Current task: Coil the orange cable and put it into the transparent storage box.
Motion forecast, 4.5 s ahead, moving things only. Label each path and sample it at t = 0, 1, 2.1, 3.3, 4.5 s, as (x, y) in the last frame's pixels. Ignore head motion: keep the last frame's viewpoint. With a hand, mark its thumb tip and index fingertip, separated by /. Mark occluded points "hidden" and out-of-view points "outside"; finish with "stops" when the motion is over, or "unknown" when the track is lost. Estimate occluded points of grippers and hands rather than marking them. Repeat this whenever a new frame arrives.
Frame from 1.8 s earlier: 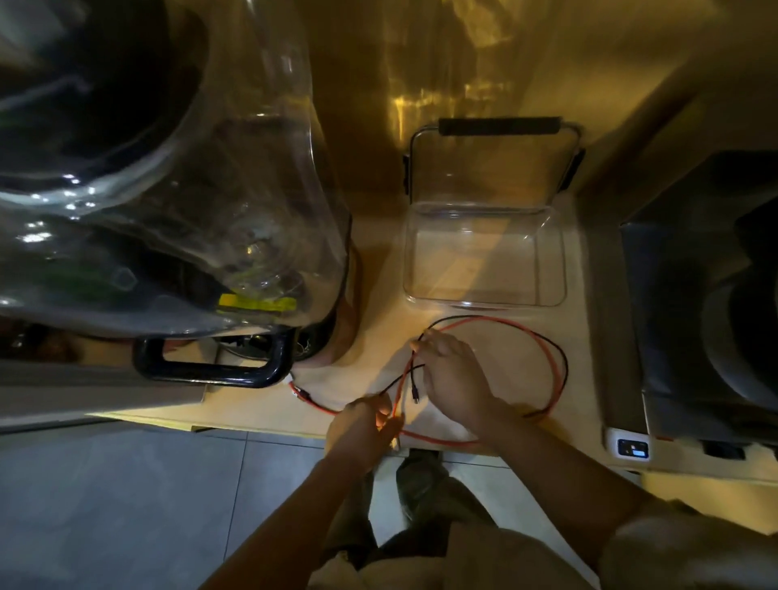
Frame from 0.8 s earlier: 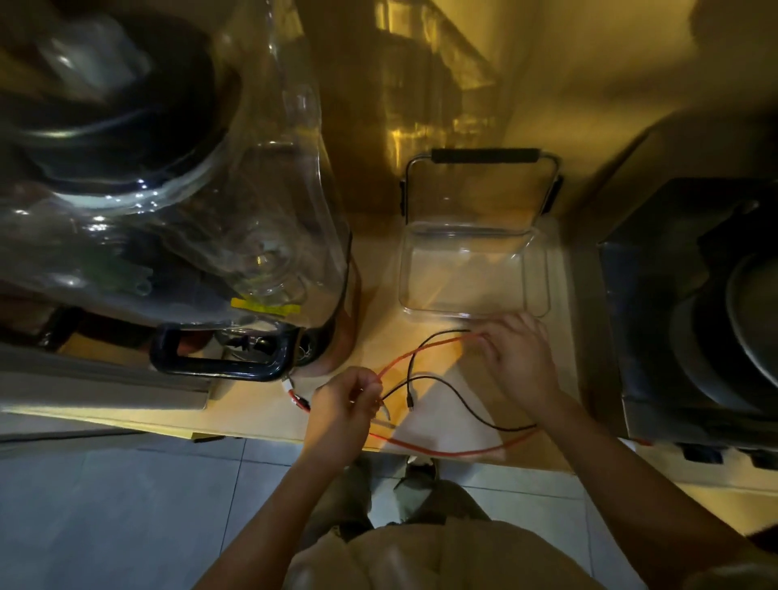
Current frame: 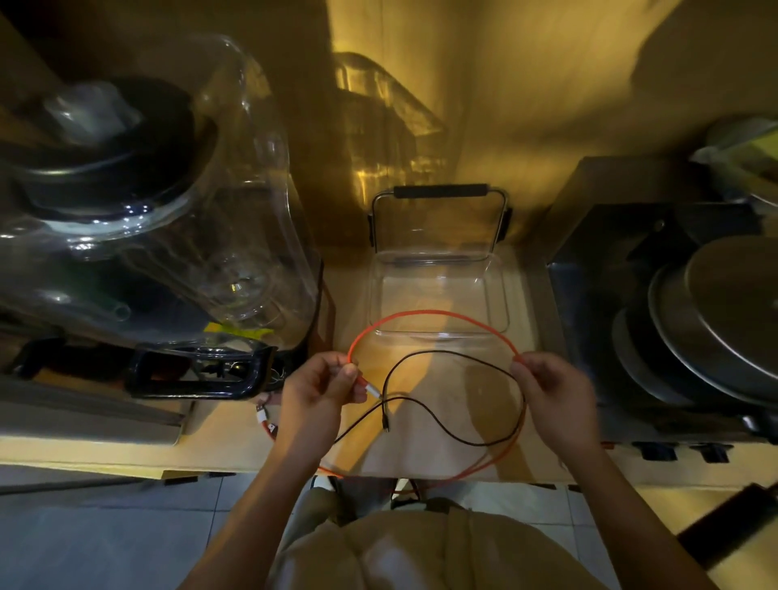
orange cable: (444, 313) (439, 311) (413, 352) (414, 340) (396, 339)
left hand: (348, 370)/(356, 370) (435, 349)/(447, 312) (394, 379)/(401, 387) (350, 326)/(358, 374) (443, 361)/(466, 348)
right hand: (513, 367)/(511, 365) (457, 396)/(432, 371) (482, 393)/(477, 391) (515, 371)/(501, 378) (441, 427)/(428, 422)

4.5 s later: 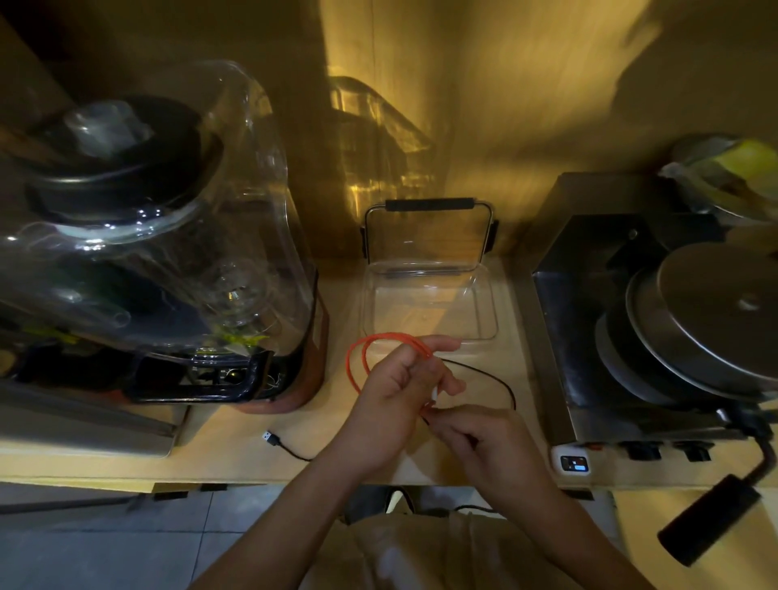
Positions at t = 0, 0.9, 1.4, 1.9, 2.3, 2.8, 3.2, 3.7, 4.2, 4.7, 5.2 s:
orange cable: (389, 341) (384, 377) (405, 350) (421, 351) (397, 341) (383, 364) (397, 350) (444, 364) (429, 396) (426, 380) (434, 340)
left hand: (434, 359)/(456, 346) (374, 340)/(369, 386) (382, 333)/(392, 371) (386, 331)/(416, 345) (356, 310)/(381, 306) (391, 312)/(416, 310) (433, 359)/(456, 359) (444, 356)/(436, 414) (419, 338)/(399, 382) (409, 317)/(418, 342) (404, 329)/(414, 329)
right hand: (433, 425)/(421, 420) (531, 382)/(527, 382) (527, 352)/(516, 348) (490, 380)/(470, 354) (486, 391)/(485, 379) (453, 436)/(409, 404) (438, 423)/(430, 417) (451, 378)/(460, 372) (453, 354)/(444, 338) (451, 331)/(440, 329) (455, 302)/(447, 300)

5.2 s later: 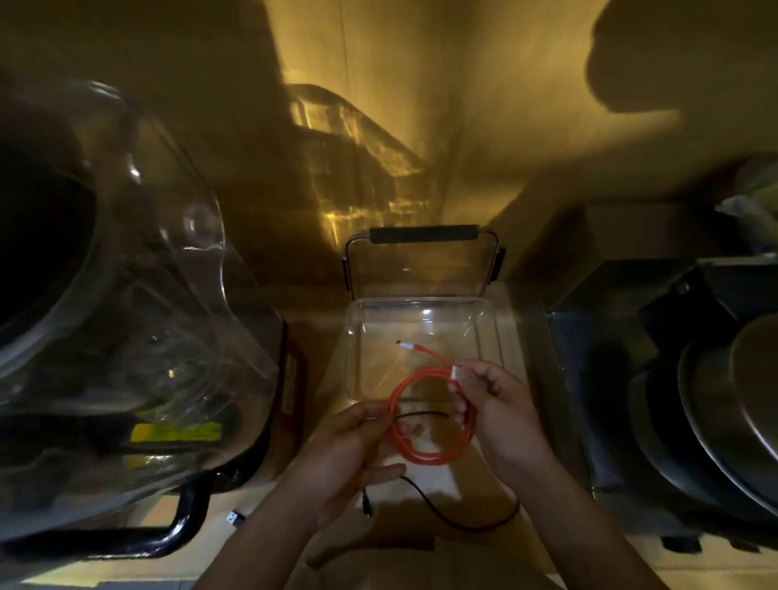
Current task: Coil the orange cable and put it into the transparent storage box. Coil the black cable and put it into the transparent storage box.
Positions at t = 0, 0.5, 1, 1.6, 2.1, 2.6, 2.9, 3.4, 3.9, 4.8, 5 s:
orange cable: (430, 414) (415, 354) (396, 351) (388, 348) stops
black cable: (444, 517) (444, 517) (444, 517) (444, 517) (444, 517) (444, 517) (444, 517) (444, 517) (424, 492) (427, 437) (416, 424)
left hand: (393, 415)/(406, 410) (391, 365)/(394, 357) (389, 342)/(397, 348) (376, 341)/(392, 342) (370, 344)/(389, 346) (363, 363)/(378, 360) (333, 420)/(346, 422) (348, 504)/(350, 507) (322, 529)/(319, 514) (290, 520)/(295, 537) (280, 511)/(309, 518)
right hand: (457, 373)/(447, 370) (442, 315)/(428, 312) (411, 317)/(399, 315) (409, 326)/(404, 323) (416, 335)/(404, 329) (431, 349)/(420, 347) (433, 395)/(424, 400) (428, 499)/(412, 480) (446, 518)/(452, 520) (531, 458)/(513, 458) (521, 478)/(506, 473)

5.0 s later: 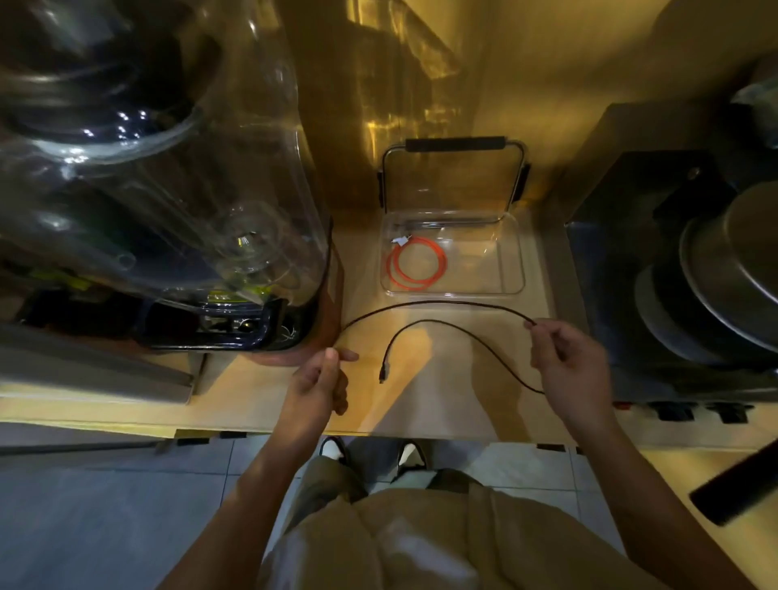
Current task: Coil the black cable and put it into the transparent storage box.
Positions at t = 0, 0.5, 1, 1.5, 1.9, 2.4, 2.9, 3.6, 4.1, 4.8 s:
black cable: (444, 303) (432, 374) (423, 368) (461, 375) (440, 334) (415, 314) (413, 320) (413, 332) (455, 359) (444, 352)
left hand: (332, 351)/(354, 363) (381, 326)/(397, 311) (429, 346)/(440, 332) (439, 361)/(453, 375) (382, 313)/(373, 365) (343, 301)/(358, 339) (353, 292)/(379, 315) (434, 330)/(445, 307) (457, 362)/(470, 391) (414, 330)/(460, 324)
right hand: (535, 328)/(522, 326) (478, 390)/(465, 387) (469, 397)/(452, 396) (490, 376)/(489, 369) (540, 333)/(540, 319) (511, 350)/(510, 347) (477, 376)/(472, 389) (446, 403)/(425, 391) (463, 393)/(476, 378) (526, 327)/(522, 319)

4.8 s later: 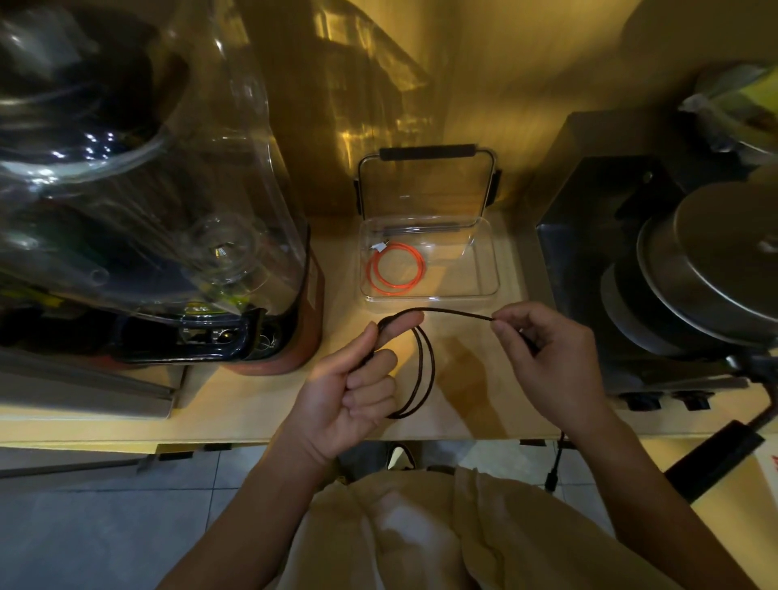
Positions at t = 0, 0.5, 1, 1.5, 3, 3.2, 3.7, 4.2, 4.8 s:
black cable: (419, 353) (398, 334) (384, 339) (384, 333) (431, 379) (425, 379) (437, 383) (446, 362) (430, 320)
left hand: (388, 333)/(433, 326) (379, 323)/(407, 300) (370, 317)/(398, 289) (410, 342)/(393, 296) (409, 331)/(414, 364) (410, 331)/(420, 363) (426, 343)/(436, 360) (421, 337)/(431, 374) (392, 290)/(405, 313)
right hand: (496, 326)/(491, 318) (465, 366)/(443, 343) (434, 400)/(406, 375) (419, 428)/(429, 430) (455, 346)/(443, 355) (449, 344)/(426, 356) (453, 338)/(441, 352) (467, 322)/(453, 322) (443, 306)/(437, 302)

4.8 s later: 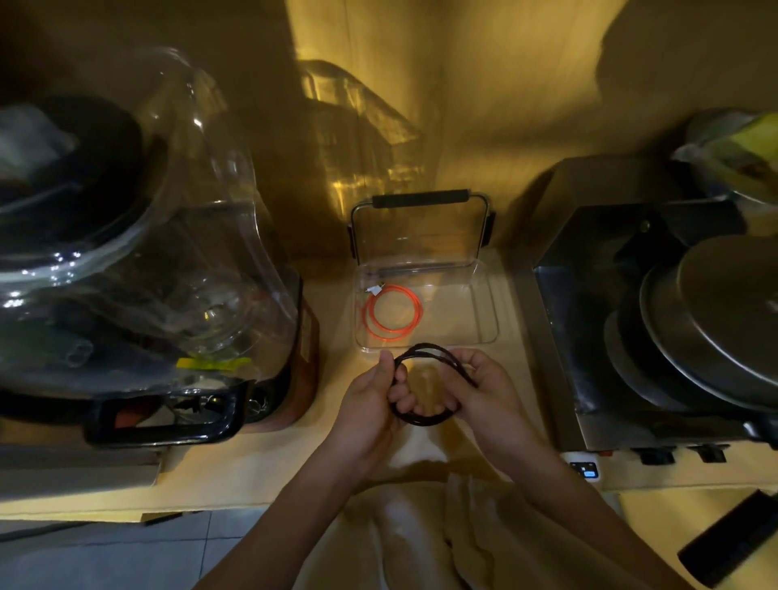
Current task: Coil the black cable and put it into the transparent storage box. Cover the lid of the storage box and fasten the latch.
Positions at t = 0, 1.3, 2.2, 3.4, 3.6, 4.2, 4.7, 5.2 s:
black cable: (428, 383) (443, 298) (447, 295) stops
left hand: (387, 350)/(402, 377) (424, 299)/(430, 301) (428, 308)/(431, 306) (408, 303)/(414, 305) (396, 302)/(401, 304) (365, 259)/(382, 264) (350, 230)/(355, 232) (357, 220)/(359, 225)
right hand: (441, 366)/(435, 360) (458, 304)/(446, 291) (459, 304)/(466, 286) (456, 307)/(451, 309) (458, 299)/(455, 296) (483, 251)/(475, 251) (487, 217)/(479, 225) (493, 209)/(487, 216)

